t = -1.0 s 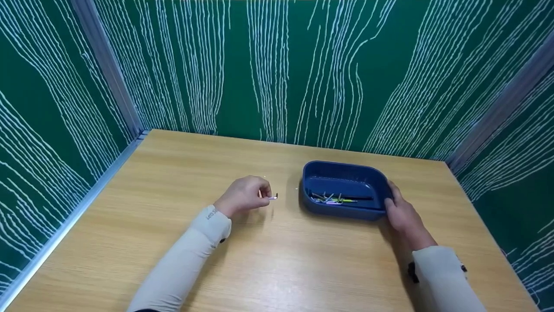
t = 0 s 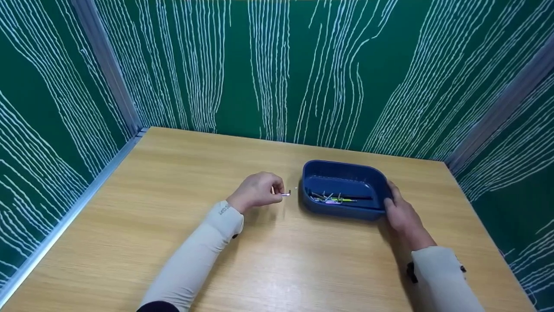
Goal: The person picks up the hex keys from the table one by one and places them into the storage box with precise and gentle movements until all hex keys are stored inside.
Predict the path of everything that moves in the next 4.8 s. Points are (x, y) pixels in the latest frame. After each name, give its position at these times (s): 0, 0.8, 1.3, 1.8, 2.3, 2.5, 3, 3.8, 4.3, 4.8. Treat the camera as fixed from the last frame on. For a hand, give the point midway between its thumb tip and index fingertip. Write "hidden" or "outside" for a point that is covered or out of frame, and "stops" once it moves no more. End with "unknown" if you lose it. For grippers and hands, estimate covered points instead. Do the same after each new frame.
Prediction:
small pink hex key: (284, 194) (289, 193) (295, 189) (302, 189) (309, 189) (313, 188) (316, 188) (326, 191) (329, 193) (330, 196)
left hand: (293, 196) (299, 194) (304, 189) (310, 187) (318, 189) (321, 188) (324, 188) (334, 189) (338, 191) (339, 193)

